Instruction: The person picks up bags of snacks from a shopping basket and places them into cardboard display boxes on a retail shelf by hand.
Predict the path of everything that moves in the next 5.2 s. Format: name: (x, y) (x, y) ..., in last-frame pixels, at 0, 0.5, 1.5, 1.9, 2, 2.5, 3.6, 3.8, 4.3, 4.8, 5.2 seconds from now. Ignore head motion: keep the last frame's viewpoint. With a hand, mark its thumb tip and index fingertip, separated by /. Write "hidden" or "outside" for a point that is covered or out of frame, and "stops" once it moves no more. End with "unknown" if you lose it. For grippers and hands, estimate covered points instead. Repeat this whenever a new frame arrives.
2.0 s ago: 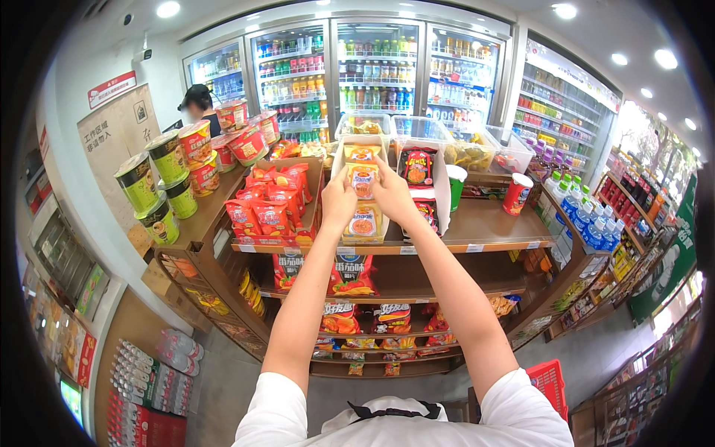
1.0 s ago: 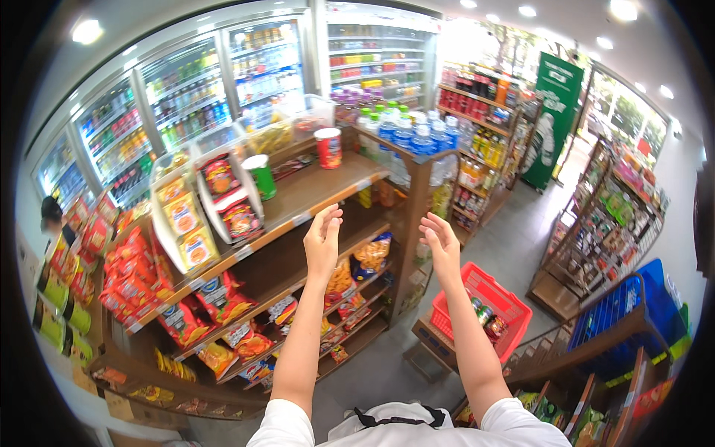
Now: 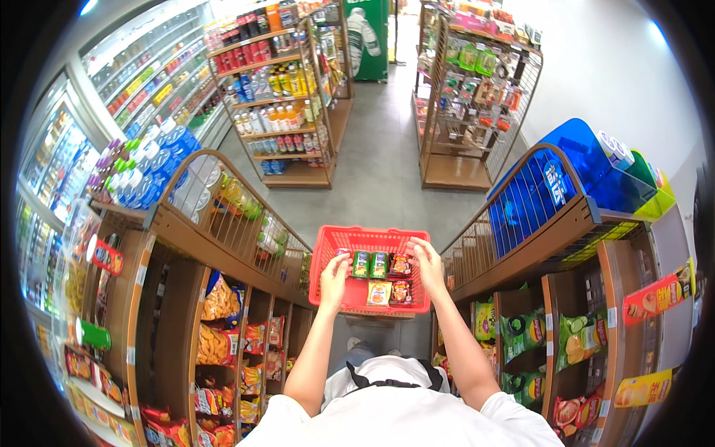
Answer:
yellow Enaak snack bag: (380, 293) (380, 293) (380, 300) (379, 301) (378, 302) (374, 288) (365, 293) (362, 302) (304, 342) (212, 385) (134, 413)
left hand: (346, 261)/(349, 254) (348, 272)/(352, 268) (369, 295)/(365, 296) (372, 299)/(371, 299) (371, 302)/(370, 299) (366, 295)/(366, 288) (358, 303)/(358, 298) (356, 313)/(354, 307) (305, 354)/(303, 348) (220, 398)/(214, 390) (145, 429)/(137, 419)
right hand: (416, 246)/(411, 239) (403, 266)/(399, 263) (395, 288)/(394, 298) (387, 294)/(385, 302) (387, 294)/(385, 302) (381, 294)/(386, 290) (375, 299)/(377, 291) (373, 307)/(374, 298) (317, 342)/(315, 332) (226, 385)/(221, 373) (146, 415)/(139, 402)

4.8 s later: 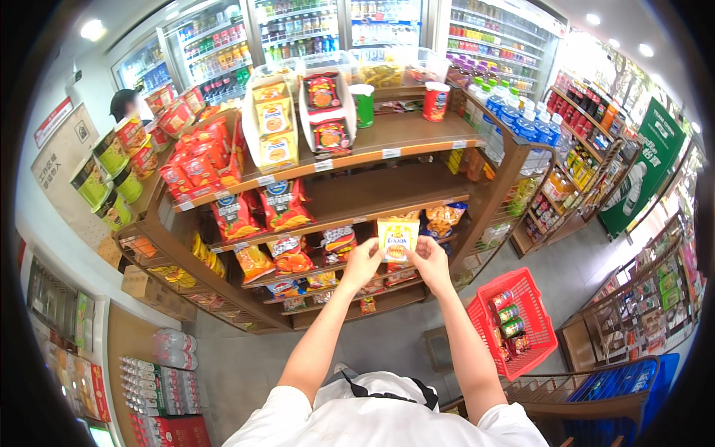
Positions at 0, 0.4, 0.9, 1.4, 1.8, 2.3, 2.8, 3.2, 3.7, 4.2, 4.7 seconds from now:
yellow Enaak snack bag: (398, 239) (340, 164) (285, 138) (274, 119) stops
left hand: (385, 250)/(385, 242) (322, 178)/(325, 167) (271, 147)/(266, 135) (265, 132)/(255, 119) (270, 134)/(265, 119) (271, 139)/(266, 122) (270, 167)/(272, 158) (328, 203)/(333, 208) (458, 250)/(462, 259) (530, 298)/(531, 302) (530, 309)/(530, 313)
right hand: (407, 251)/(413, 243) (350, 178)/(356, 169) (296, 146)/(307, 130) (295, 130)/(298, 110) (284, 136)/(284, 126) (283, 137)/(285, 131) (311, 163)/(306, 153) (386, 211)/(382, 203) (509, 284)/(508, 276) (560, 338)/(561, 331) (552, 353)/(551, 346)

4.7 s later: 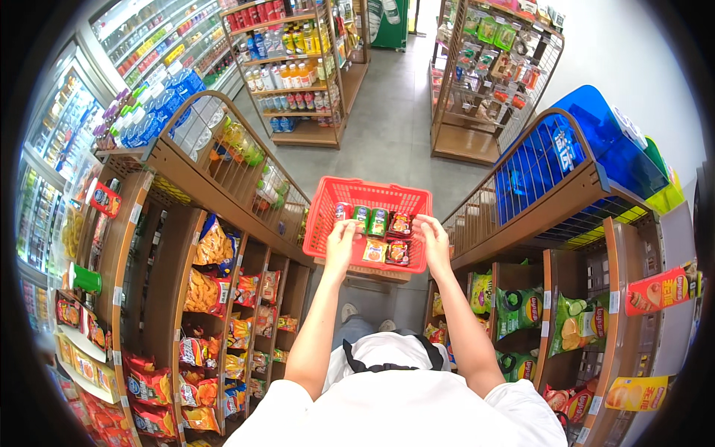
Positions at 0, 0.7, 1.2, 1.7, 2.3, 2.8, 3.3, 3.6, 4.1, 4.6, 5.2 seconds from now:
yellow Enaak snack bag: (375, 250) (375, 250) (375, 250) (374, 259) (377, 253) (369, 241) (351, 241) (344, 240) (323, 274) (268, 312) (162, 371)
left hand: (352, 223)/(358, 222) (351, 231)/(356, 234) (358, 248)/(361, 246) (367, 261)/(369, 257) (368, 253)/(367, 252) (363, 240)/(362, 239) (342, 240)/(344, 237) (334, 242)/(335, 238) (316, 279)/(311, 273) (265, 319)/(260, 313) (166, 380)/(158, 375)
right hand: (424, 223)/(417, 217) (409, 233)/(405, 231) (399, 235)/(392, 241) (383, 253)/(384, 259) (385, 253)/(386, 255) (378, 245)/(386, 239) (360, 244)/(368, 235) (355, 242)/(361, 231) (334, 268)/(335, 257) (276, 303)/(273, 293) (171, 358)/(162, 346)

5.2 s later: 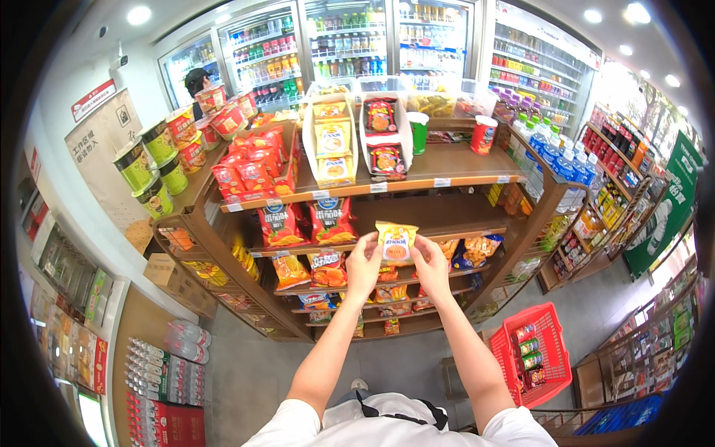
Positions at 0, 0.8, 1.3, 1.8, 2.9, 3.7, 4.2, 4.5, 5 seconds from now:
yellow Enaak snack bag: (395, 242) (333, 150) (336, 160) (334, 159) (341, 160) (341, 160) hidden hidden hidden
left hand: (379, 246)/(374, 235) (316, 159)/(316, 145) (321, 162)/(321, 152) (331, 163)/(335, 158) (526, 260)/(532, 259) (558, 339)/(561, 341) (544, 351)/(546, 353) (535, 354)/(536, 355) (531, 365)/(532, 365)
right hand: (412, 250)/(415, 237) (354, 155)/(358, 142) (346, 161)/(349, 146) (353, 161)/(353, 151) (566, 289)/(565, 279) (579, 383)/(580, 378) (560, 392)/(560, 391) (549, 386)/(548, 385) (535, 384)/(536, 386)

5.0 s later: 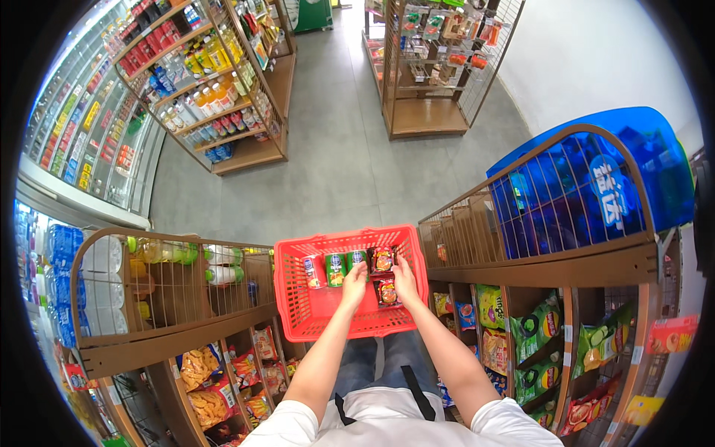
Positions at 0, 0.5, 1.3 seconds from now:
black and red snack bag: (382, 260) (384, 260) (361, 276)
left hand: (364, 270)/(365, 262) (376, 271)/(369, 262) (352, 282)/(349, 275)
right hand: (395, 265)/(398, 255) (389, 267)/(398, 259) (374, 282)/(379, 275)

